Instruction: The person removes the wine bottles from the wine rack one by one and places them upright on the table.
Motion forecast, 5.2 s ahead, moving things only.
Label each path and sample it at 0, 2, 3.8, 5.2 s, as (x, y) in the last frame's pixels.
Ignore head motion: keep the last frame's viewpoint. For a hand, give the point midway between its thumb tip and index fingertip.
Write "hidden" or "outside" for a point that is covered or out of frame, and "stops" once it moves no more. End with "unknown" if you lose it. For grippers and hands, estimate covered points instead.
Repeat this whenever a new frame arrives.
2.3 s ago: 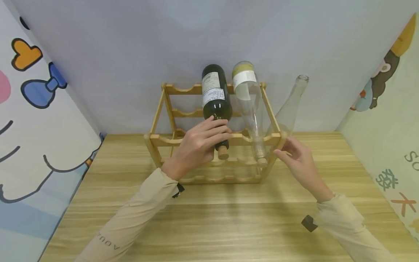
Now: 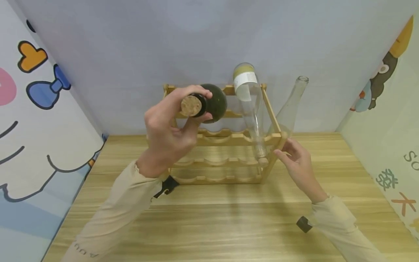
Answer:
dark green wine bottle with cork: (211, 103) (206, 105) (215, 147) (216, 169)
left hand: (207, 102) (189, 56) (215, 97) (218, 131)

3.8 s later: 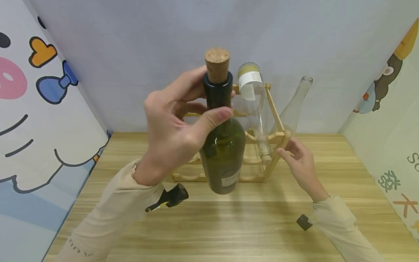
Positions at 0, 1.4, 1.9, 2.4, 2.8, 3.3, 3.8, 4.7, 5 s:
dark green wine bottle with cork: (222, 142) (221, 164) (222, 171) (222, 174) (223, 176) (222, 180) (222, 182) stops
left hand: (223, 93) (224, 127) (226, 137) (225, 142) (225, 145) (224, 151) (225, 154) (227, 157) (226, 157)

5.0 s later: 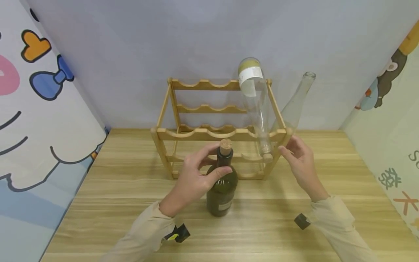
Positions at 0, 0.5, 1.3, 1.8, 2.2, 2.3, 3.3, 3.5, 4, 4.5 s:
left hand: (226, 156) (217, 153) (179, 140) (164, 136) (158, 135) (158, 133) (164, 127) stops
right hand: (273, 142) (273, 142) (283, 146) (284, 151) (278, 154) (275, 154) (237, 159) (230, 159) (218, 160) (216, 161)

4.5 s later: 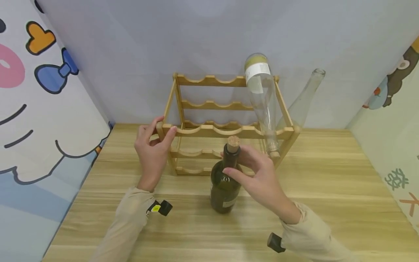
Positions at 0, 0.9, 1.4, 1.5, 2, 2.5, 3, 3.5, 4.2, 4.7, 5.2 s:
dark green wine bottle with cork: (226, 180) (228, 181) (237, 183) (239, 185) (253, 187) (269, 187) (279, 186) (294, 179) (312, 165) (319, 154) (323, 144)
right hand: (222, 158) (224, 159) (235, 161) (237, 161) (253, 163) (269, 163) (282, 162) (298, 154) (316, 140) (323, 128) (327, 118)

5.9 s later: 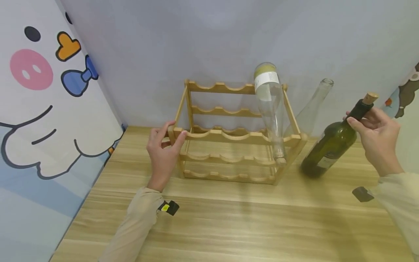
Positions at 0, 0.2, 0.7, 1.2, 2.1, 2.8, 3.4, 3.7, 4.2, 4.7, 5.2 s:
dark green wine bottle with cork: (336, 140) (335, 138) (332, 132) (332, 131) (332, 132) (337, 129) stops
left hand: (180, 128) (181, 128) (180, 128) (180, 128) (180, 128) (180, 127) (194, 120) (203, 120) (222, 122) (242, 124) (258, 130)
right hand: (339, 113) (338, 110) (333, 105) (333, 107) (334, 110) (339, 120) (326, 126) (313, 131) (292, 140) stops

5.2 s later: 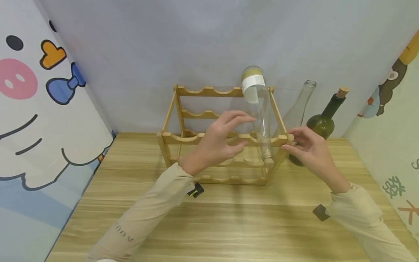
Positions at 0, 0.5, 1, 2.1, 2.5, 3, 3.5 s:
clear corked wine bottle with white and gold label: (259, 108) (259, 108) (258, 108) (260, 104) (256, 96) (257, 96) (260, 109)
left hand: (246, 132) (260, 137) (265, 143) (266, 125) (256, 115) (252, 106) (266, 101)

